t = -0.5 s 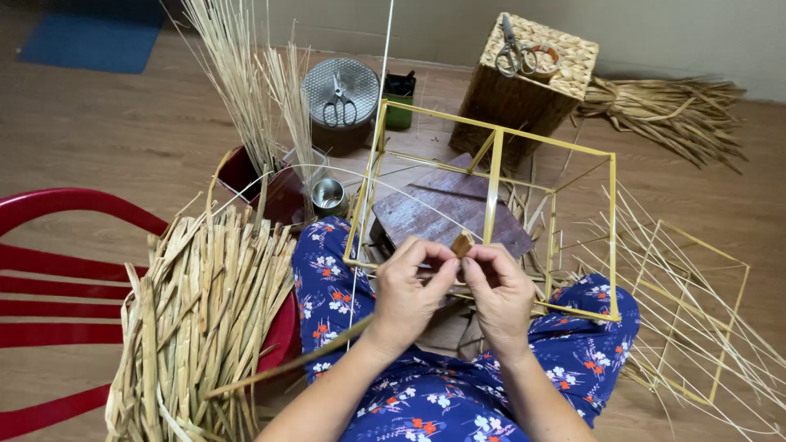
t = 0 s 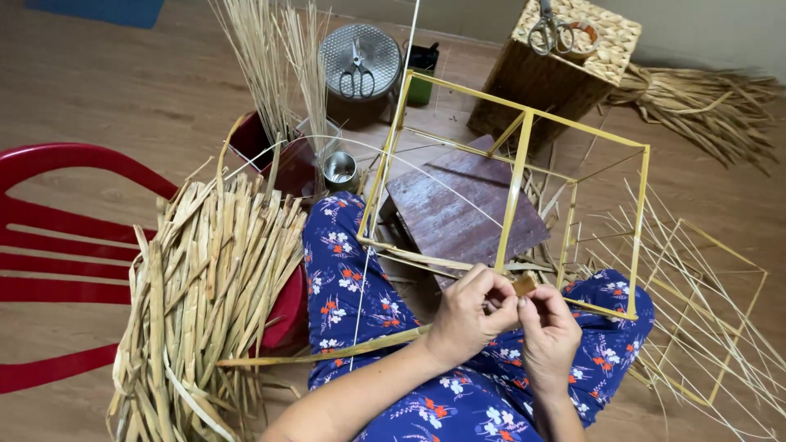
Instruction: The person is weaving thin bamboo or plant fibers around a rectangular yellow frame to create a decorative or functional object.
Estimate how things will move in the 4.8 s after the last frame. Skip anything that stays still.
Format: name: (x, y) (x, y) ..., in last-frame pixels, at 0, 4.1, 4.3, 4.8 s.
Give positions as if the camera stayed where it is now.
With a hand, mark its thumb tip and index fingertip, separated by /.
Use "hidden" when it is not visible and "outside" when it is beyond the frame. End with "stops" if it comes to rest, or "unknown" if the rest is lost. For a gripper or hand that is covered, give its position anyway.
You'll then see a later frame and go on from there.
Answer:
yellow rectangular box frame: (510, 196) (511, 213) (513, 211) (520, 207)
flat dried weaving strip: (436, 262) (441, 275) (442, 275) (415, 293)
long dried fiber strip: (368, 346) outside (98, 325) (163, 277)
left hand: (513, 299)/(505, 293) (43, 232)/(64, 223) (207, 243)/(210, 223) (328, 238)/(334, 220)
right hand: (523, 298)/(525, 293) (456, 280)/(456, 267) (461, 276)/(463, 268) (440, 313)/(436, 296)

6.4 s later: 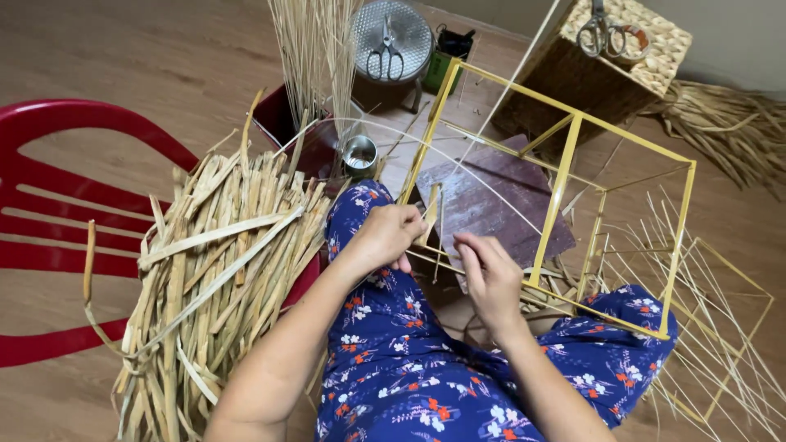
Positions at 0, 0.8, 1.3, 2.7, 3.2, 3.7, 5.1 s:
flat dried weaving strip: (431, 215) (461, 204) (522, 184) (467, 127) (465, 136) (467, 130) (468, 129)
thin white bamboo stick: (461, 160) (406, 170) (430, 168) (442, 157) (461, 156) (463, 156) (457, 158)
thin white bamboo stick: (415, 138) (415, 138) (415, 138) (747, 294) (510, 139) (496, 160) (475, 155)
left hand: (424, 225)/(420, 239) (414, 274)/(422, 280) (429, 221)/(421, 201) (422, 225)/(420, 229) (423, 222)/(423, 225) (423, 222)/(421, 225) (420, 225)/(429, 229)
right hand: (460, 251)/(456, 241) (459, 210)/(456, 200) (542, 166)/(542, 157) (754, 257)/(747, 251) (446, 215)/(447, 210) (497, 161)/(498, 160) (426, 245)/(441, 206)

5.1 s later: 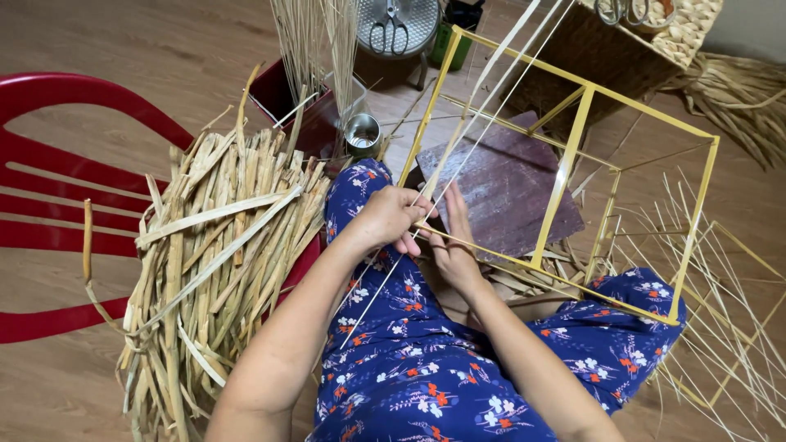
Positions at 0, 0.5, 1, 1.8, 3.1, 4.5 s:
flat dried weaving strip: (473, 110) (456, 250) (506, 133) (482, 156) (494, 187) (502, 175)
thin white bamboo stick: (461, 141) (439, 148) (435, 153) (446, 143) (449, 150) (457, 155)
thin white bamboo stick: (479, 138) (493, 142) (494, 138) (501, 142) (495, 148) (465, 134)
left hand: (422, 210)/(432, 215) (428, 210)/(426, 223) (435, 231)/(428, 222) (435, 219)/(423, 226) (439, 224)/(428, 216) (426, 214)/(425, 200)
right hand: (428, 231)/(443, 191) (454, 249)/(448, 249) (503, 215)/(480, 208) (435, 233)/(437, 204) (486, 226)/(483, 228) (518, 179)/(494, 172)

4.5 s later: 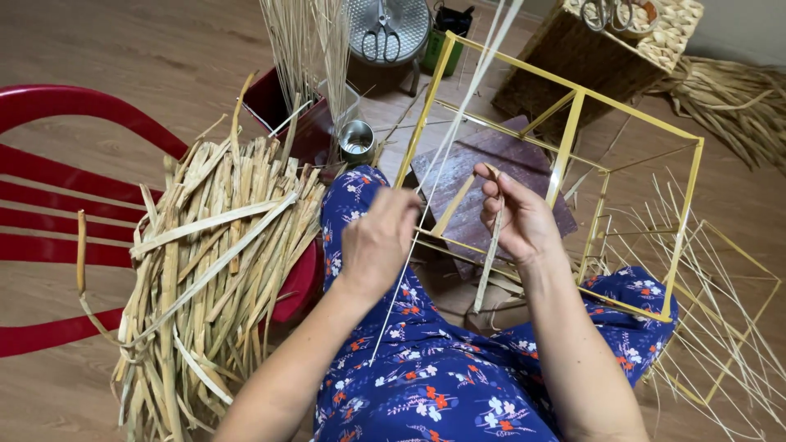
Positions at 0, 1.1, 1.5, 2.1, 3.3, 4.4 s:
yellow rectangular box frame: (555, 184) (545, 189) (543, 188) (538, 179) (538, 177) (541, 186)
flat dried weaving strip: (489, 172) (481, 159) (495, 152) stops
thin white bamboo stick: (445, 153) (427, 106) (447, 132) stops
thin white bamboo stick: (452, 133) (480, 134) (471, 141) stops
clear plastic container of thin sticks: (339, 104) (339, 104) (339, 104) (339, 104) (342, 114) (368, 133)
left hand: (415, 213)/(413, 199) (430, 217)/(426, 228) (391, 119)/(395, 111) outside (305, 135)/(315, 127) (390, 79)/(397, 54)
right hand: (504, 176)/(481, 169) (438, 228)/(440, 221) (435, 220)/(442, 228) stops

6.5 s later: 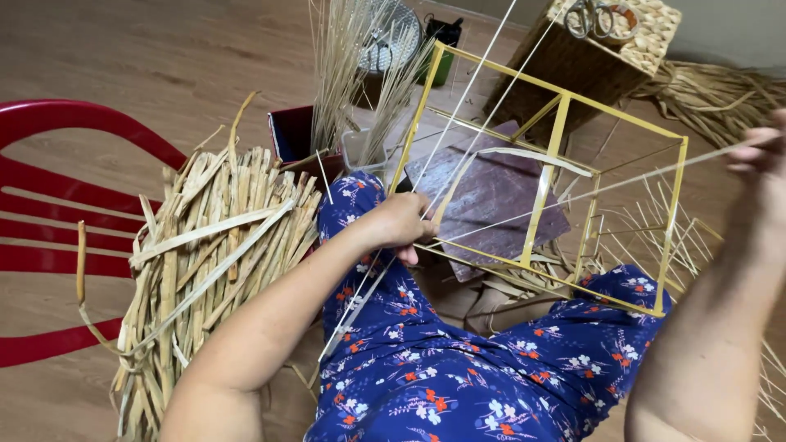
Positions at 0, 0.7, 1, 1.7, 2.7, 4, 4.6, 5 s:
flat dried weaving strip: (491, 151) (483, 147) (490, 147) (486, 174) (461, 272) (439, 267) (508, 178) (513, 171)
thin white bamboo stick: (467, 153) (461, 160) (458, 158) (454, 156) (463, 158) (487, 164) (476, 158) (472, 160)
thin white bamboo stick: (589, 194) (473, 171) (465, 174) (463, 177) (442, 168) (438, 169) (442, 161) (446, 163)
left hand: (435, 228)/(426, 225) (430, 222)/(428, 226) (430, 222)/(427, 226) (425, 225)/(433, 222) (433, 221)/(433, 226) (436, 221)/(432, 240) (440, 232)/(434, 229) (437, 230)/(426, 225)
right hand: (776, 119)/(754, 120) (494, 138)/(484, 144) (472, 158)/(465, 163) (436, 253)/(438, 224) (474, 284)/(476, 276) (439, 282)/(437, 281) (499, 200)/(496, 198) (450, 255)/(459, 221)

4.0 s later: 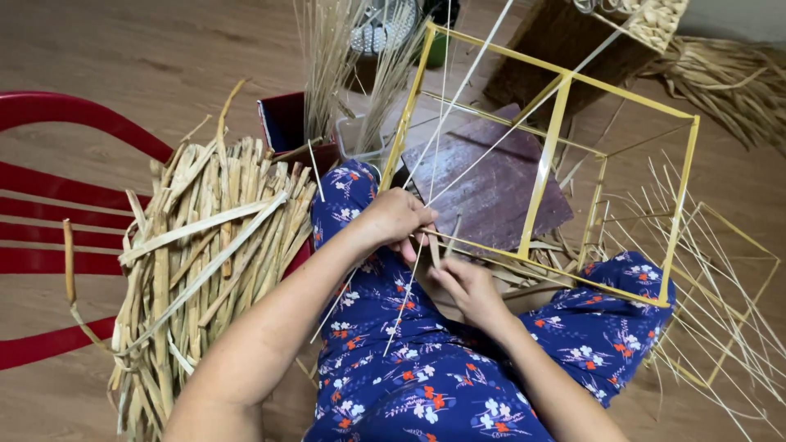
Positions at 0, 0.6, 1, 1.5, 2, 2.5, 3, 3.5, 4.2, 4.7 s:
yellow rectangular box frame: (543, 169) (544, 168) (540, 169) (545, 171) (545, 171) (540, 172) (535, 186) (535, 188) (544, 193) (547, 187)
flat dried weaving strip: (437, 260) (507, 168) (513, 160) (463, 275) (483, 250) (464, 154) (473, 186) (480, 186) hidden hidden
thin white bamboo stick: (430, 144) (431, 143) (429, 144) (410, 151) (429, 149) (420, 149) (426, 157) stops
thin white bamboo stick: (485, 153) (473, 147) (470, 150) (472, 151) (439, 154) (426, 149) (410, 222) stops
thin white bamboo stick: (435, 160) (438, 151) (442, 153) (446, 157) (418, 291) (435, 155) stops
left hand: (434, 213)/(430, 233) (438, 224)/(431, 221) (435, 223)/(423, 217) (424, 204)/(423, 193) (436, 211)/(435, 207) (445, 218)/(440, 228) (437, 177)/(438, 165) (410, 4)/outside outside (526, 196)/(537, 177)
right hand: (438, 275)/(436, 274) (497, 191)/(495, 189) (449, 247)/(458, 212) (472, 296)/(476, 285) (493, 241)/(488, 231) (484, 218)/(484, 211) (449, 226)/(453, 233) (454, 223)/(460, 232) (485, 195)/(506, 159) outside/(784, 209)

